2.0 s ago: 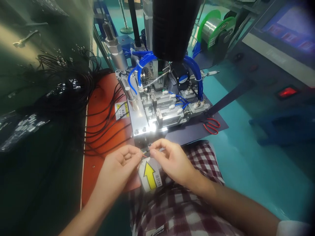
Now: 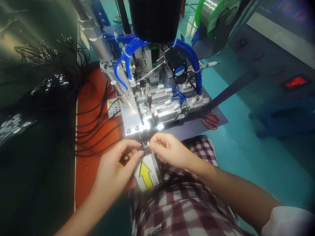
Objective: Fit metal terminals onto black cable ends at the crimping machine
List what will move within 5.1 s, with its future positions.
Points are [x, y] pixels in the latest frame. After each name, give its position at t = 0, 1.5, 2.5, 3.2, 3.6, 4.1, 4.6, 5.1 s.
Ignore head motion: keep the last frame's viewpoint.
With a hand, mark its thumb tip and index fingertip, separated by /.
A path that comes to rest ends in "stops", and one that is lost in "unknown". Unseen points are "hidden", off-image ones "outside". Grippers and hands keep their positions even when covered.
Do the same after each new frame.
black cable with stripped wire ends: [136, 151] [138, 155] [138, 153] [138, 154] [139, 150] [141, 148] stops
left hand: [143, 152]/[140, 150] [144, 153]/[150, 155] [147, 151]/[141, 147] [145, 154]/[142, 153] [146, 151]/[145, 149] [139, 151]/[147, 148] stops
right hand: [148, 147]/[153, 151] [145, 156]/[149, 159] [149, 152]/[152, 157] [149, 151]/[151, 156] [150, 147]/[153, 151] [152, 144]/[154, 148] [152, 143]/[154, 147] [153, 142]/[154, 146]

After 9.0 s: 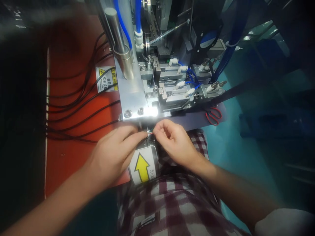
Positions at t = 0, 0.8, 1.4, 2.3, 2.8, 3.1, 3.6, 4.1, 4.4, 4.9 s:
right hand: [156, 132]/[157, 136] [155, 131]/[156, 136] [156, 130]/[157, 136] [156, 129]/[156, 135] [152, 130]/[150, 135] [155, 130]/[154, 135] [153, 130]/[154, 135] [151, 129]/[153, 134] [149, 129]/[153, 137] [150, 128]/[154, 137]

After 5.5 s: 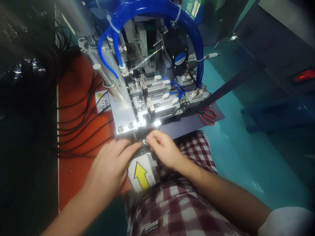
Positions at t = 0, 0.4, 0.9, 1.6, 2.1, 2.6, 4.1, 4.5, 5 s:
black cable with stripped wire ends: [135, 146] [135, 145] [135, 144] [135, 144] [131, 147] [122, 153] [107, 159] [99, 159] [98, 160]
left hand: [128, 153]/[139, 145] [126, 153]/[138, 146] [126, 155]/[138, 146] [125, 155]/[138, 146] [121, 154]/[137, 146] [106, 159]/[122, 152] [94, 164]/[98, 156] [85, 162]/[92, 159] [82, 174]/[98, 160]
right hand: [149, 136]/[152, 145] [147, 141]/[150, 145] [147, 143]/[149, 145] [144, 140]/[148, 143] [142, 139]/[149, 143] [143, 140]/[150, 145] [143, 136]/[150, 144] [161, 133]/[160, 143] [174, 138]/[173, 147]

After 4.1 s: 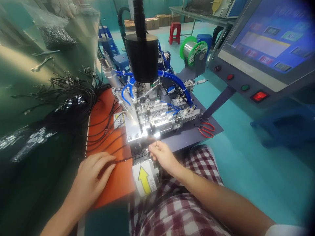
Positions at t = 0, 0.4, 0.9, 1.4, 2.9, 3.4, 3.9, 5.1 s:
black cable with stripped wire ends: [121, 161] [115, 161] [114, 161] [114, 161] [97, 158] [103, 157] stops
black cable with stripped wire ends: hidden hidden hidden hidden hidden hidden [93, 169] [118, 182]
left hand: [111, 166]/[113, 161] [104, 165]/[109, 163] [102, 174]/[113, 164] [102, 174]/[114, 163] [89, 171]/[89, 164] [60, 175]/[64, 171] unknown
right hand: [146, 144]/[152, 152] [160, 142]/[161, 151] [171, 146]/[172, 156] [173, 153]/[176, 161] unknown

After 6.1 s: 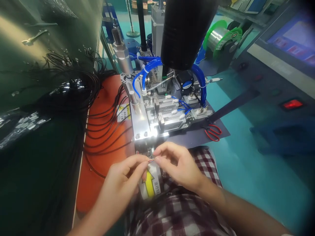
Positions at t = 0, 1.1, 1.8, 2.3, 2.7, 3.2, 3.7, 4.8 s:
left hand: [150, 164]/[150, 172] [147, 158]/[146, 161] [149, 162]/[146, 162] [145, 158]/[144, 158] [142, 157]/[139, 159] [134, 154]/[133, 156] [134, 154]/[133, 151] [134, 156]/[132, 164]
right hand: [153, 159]/[153, 158] [150, 165]/[152, 169] [152, 159]/[153, 163] [149, 158]/[148, 156] [140, 159]/[143, 159] [137, 157]/[139, 160] [131, 156]/[135, 159] [136, 159]/[140, 164]

